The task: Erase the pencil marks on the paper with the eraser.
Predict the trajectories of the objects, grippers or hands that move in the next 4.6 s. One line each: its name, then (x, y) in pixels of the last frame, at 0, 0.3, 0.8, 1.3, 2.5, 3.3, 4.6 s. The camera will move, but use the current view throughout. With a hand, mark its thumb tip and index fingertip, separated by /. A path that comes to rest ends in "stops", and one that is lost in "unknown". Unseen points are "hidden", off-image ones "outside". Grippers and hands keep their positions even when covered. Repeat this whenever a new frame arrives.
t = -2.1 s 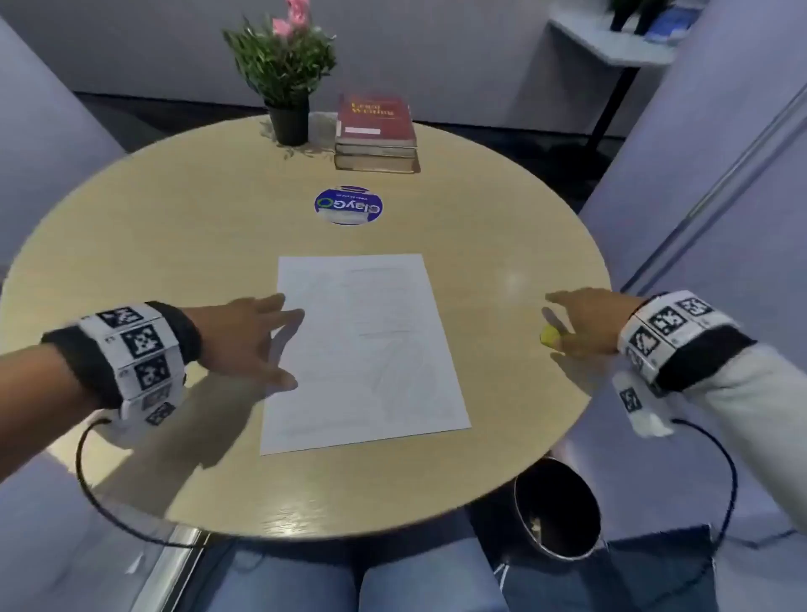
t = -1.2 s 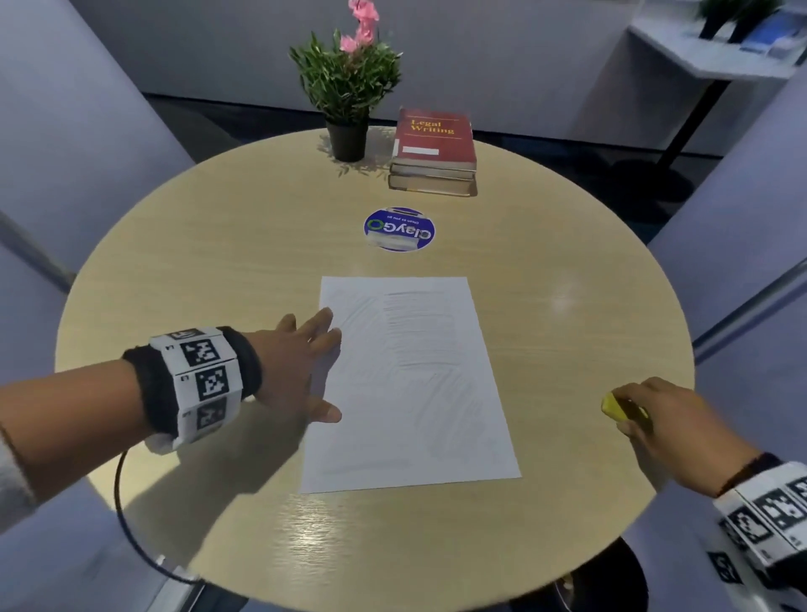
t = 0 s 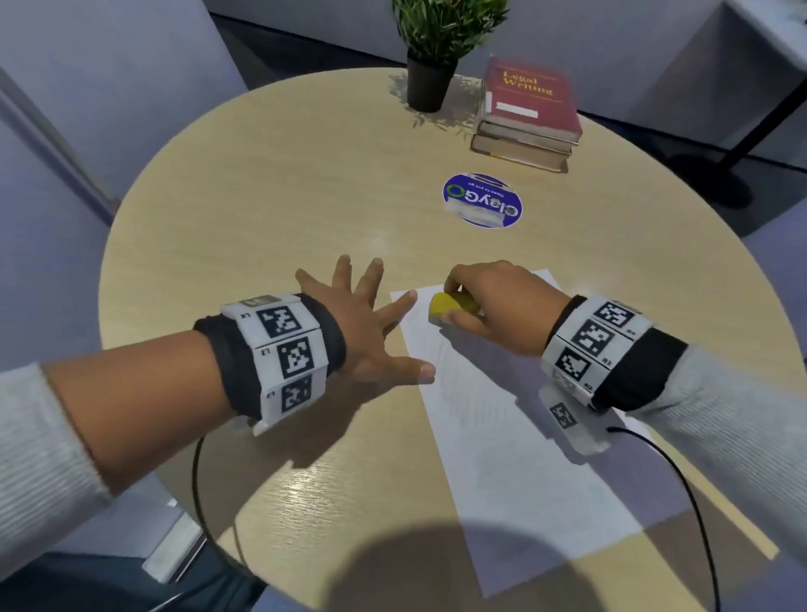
yellow eraser: (448, 305) (434, 308) (432, 304) (431, 305) (423, 331) (427, 342) (442, 317)
right hand: (440, 312)/(451, 294) (424, 309)/(435, 295) (420, 309)/(427, 296) (418, 311)/(425, 297) (414, 336)/(418, 321) (417, 347)/(418, 332) (433, 311)/(442, 324)

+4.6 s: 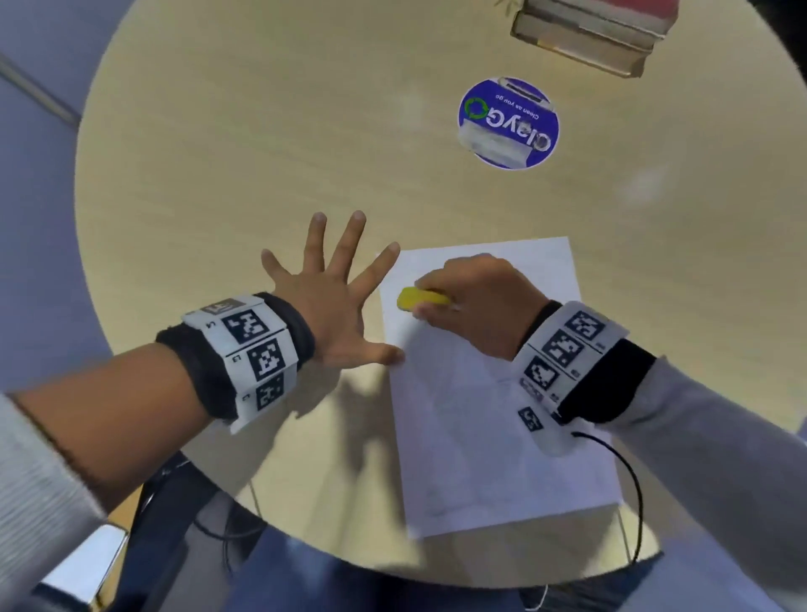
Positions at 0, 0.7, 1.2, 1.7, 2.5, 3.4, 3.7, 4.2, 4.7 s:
yellow eraser: (420, 299) (416, 308) (431, 287) (427, 298) (423, 321) (414, 312) (430, 278) (421, 277) (461, 255)
white paper sheet with pencil marks: (494, 381) (493, 382) (491, 387) (490, 388) (488, 397) (486, 400) (483, 396) (486, 397) (493, 369)
left hand: (408, 355)/(393, 243) (411, 364)/(394, 243) (407, 366)/(395, 244) (407, 364)/(396, 244) (406, 367)/(396, 244) (406, 381)/(398, 243) (404, 380)/(397, 243) (405, 379)/(398, 242) (412, 348)/(412, 215)
right hand: (407, 299)/(425, 297) (403, 307)/(415, 307) (419, 288)/(425, 287) (412, 300)/(423, 303) (412, 329)/(423, 319) (397, 319)/(406, 301) (406, 286)/(417, 271) (398, 283)/(407, 266) (459, 258)/(462, 247)

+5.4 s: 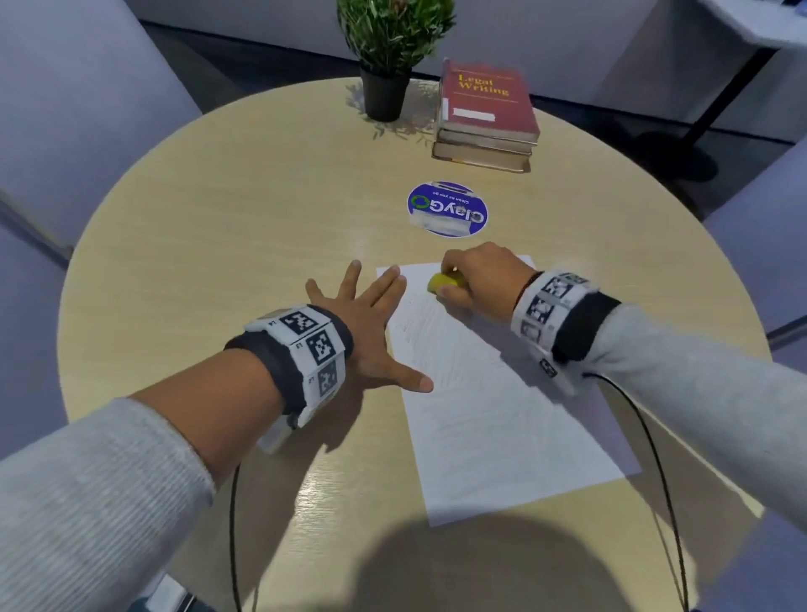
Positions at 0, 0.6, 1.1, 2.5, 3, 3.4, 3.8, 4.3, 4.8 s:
yellow eraser: (443, 283) (425, 294) (428, 302) (429, 302) (427, 295) (427, 310) (434, 307) (431, 327) (460, 276)
right hand: (434, 291)/(445, 278) (416, 303)/(429, 292) (416, 316)/(424, 304) (418, 311)/(427, 302) (416, 302)/(421, 289) (418, 316)/(425, 303) (427, 314)/(429, 301) (423, 331)/(429, 316) (447, 286)/(455, 274)

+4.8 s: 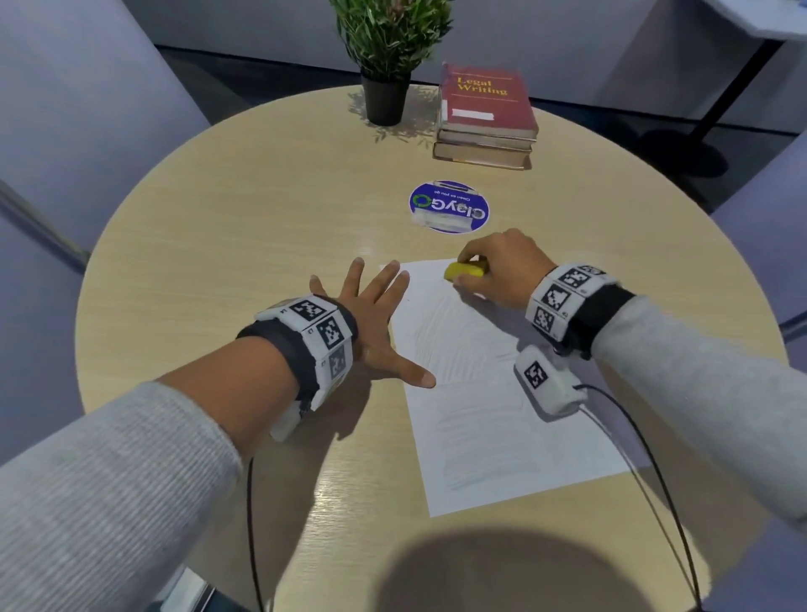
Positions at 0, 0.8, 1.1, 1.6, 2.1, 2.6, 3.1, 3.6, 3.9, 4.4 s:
yellow eraser: (462, 270) (436, 307) (432, 311) (436, 314) (437, 328) (448, 295) (435, 310) (437, 313) (446, 304) (466, 303)
left hand: (432, 381)/(403, 274) (432, 387)/(404, 275) (432, 387)/(405, 275) (432, 387)/(405, 276) (429, 388)/(403, 276) (445, 399)/(412, 291) (447, 405)/(414, 293) (445, 405)/(414, 294) (445, 406)/(415, 294) (442, 377)/(425, 261)
right hand: (449, 280)/(457, 268) (422, 314)/(427, 302) (417, 319)/(423, 311) (418, 321)/(426, 318) (423, 332)/(430, 330) (450, 292)/(459, 283) (429, 315)/(441, 311) (427, 316)/(443, 321) (436, 309)/(452, 315) (464, 305)/(458, 306)

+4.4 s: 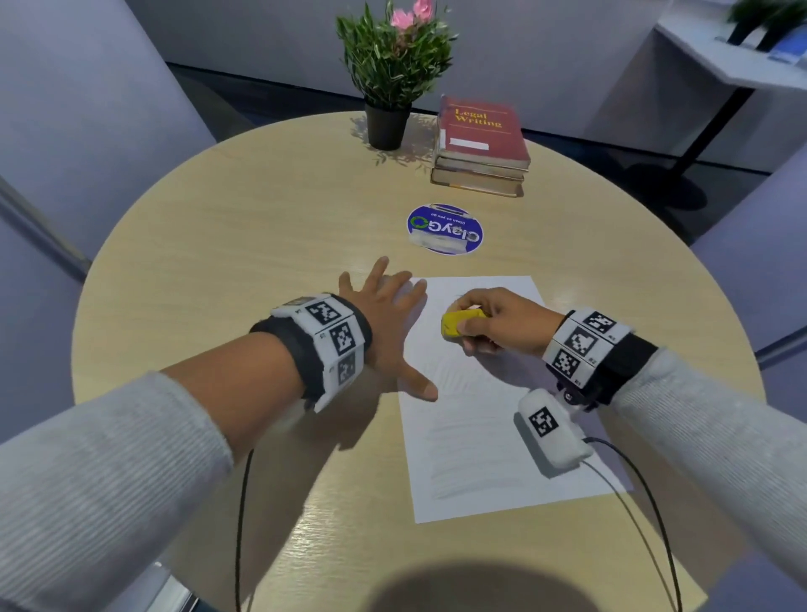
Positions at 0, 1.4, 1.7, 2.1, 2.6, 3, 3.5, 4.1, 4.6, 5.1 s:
yellow eraser: (460, 322) (439, 323) (445, 321) (459, 308) (461, 309) (464, 316) (462, 318) (452, 334) (447, 354) (456, 352)
left hand: (436, 392)/(421, 280) (453, 400)/(434, 289) (453, 400)/(425, 286) (454, 400)/(425, 287) (455, 400)/(425, 286) (459, 398)/(426, 290) (453, 431)/(422, 309) stops
right hand: (458, 323)/(452, 324) (431, 332)/(437, 318) (435, 332)/(443, 319) (445, 323)/(456, 313) (449, 322)/(459, 310) (454, 326)/(462, 313) (456, 330)/(459, 323) (443, 345)/(449, 333) (436, 367)/(440, 353) (443, 364)/(447, 352)

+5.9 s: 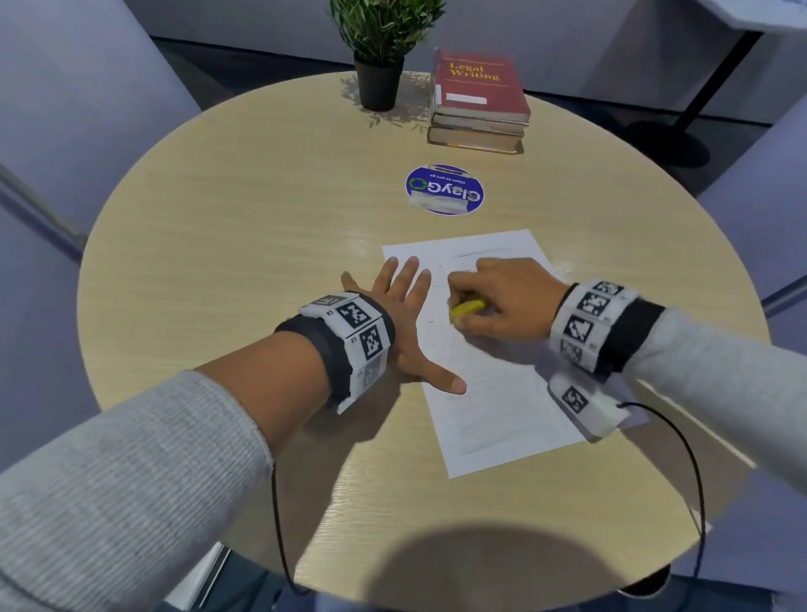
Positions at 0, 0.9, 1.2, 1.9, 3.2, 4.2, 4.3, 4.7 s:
yellow eraser: (467, 308) (460, 334) (460, 348) (474, 318) (467, 308) (463, 304) (465, 294) (474, 281)
right hand: (451, 324)/(459, 312) (450, 345)/(452, 331) (450, 358)/(451, 345) (463, 330)/(467, 319) (455, 318)/(459, 306) (452, 314)/(458, 298) (452, 310)/(459, 296) (462, 292)/(469, 279)

